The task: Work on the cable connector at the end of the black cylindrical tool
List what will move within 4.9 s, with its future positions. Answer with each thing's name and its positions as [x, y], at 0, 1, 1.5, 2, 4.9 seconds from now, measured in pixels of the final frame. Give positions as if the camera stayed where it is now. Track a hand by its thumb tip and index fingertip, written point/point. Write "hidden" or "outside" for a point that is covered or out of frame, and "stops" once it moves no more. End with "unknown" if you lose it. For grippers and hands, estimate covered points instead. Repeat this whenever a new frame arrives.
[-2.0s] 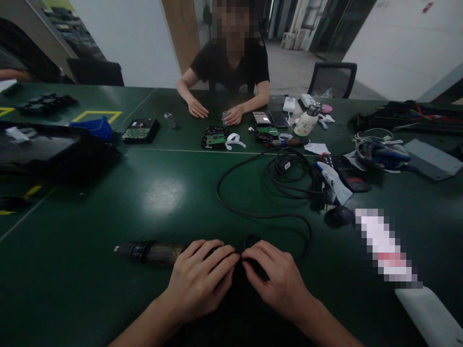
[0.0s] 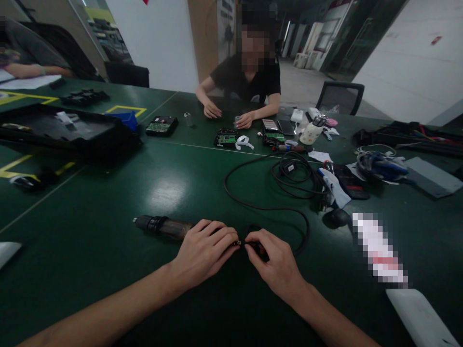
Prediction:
right hand: [250, 246]/[246, 243] [249, 245]/[245, 243] [249, 245]/[245, 243] [248, 246]/[246, 243] outside

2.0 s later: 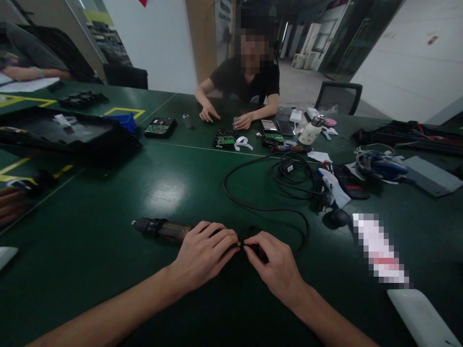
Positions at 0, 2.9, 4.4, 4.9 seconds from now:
right hand: [248, 248]/[245, 245] outside unknown

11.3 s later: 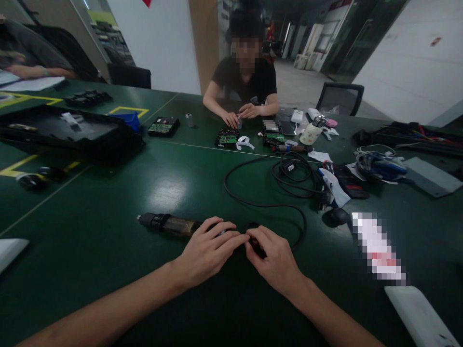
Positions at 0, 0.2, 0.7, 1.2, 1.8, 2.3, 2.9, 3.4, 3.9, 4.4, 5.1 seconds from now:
left hand: [235, 245]/[248, 237] [236, 245]/[250, 233] [236, 245]/[250, 232] [236, 245]/[250, 232] [237, 245]/[250, 231] [236, 244]/[251, 232] [237, 245]/[250, 229] [237, 245]/[252, 230] [237, 244]/[252, 228] stops

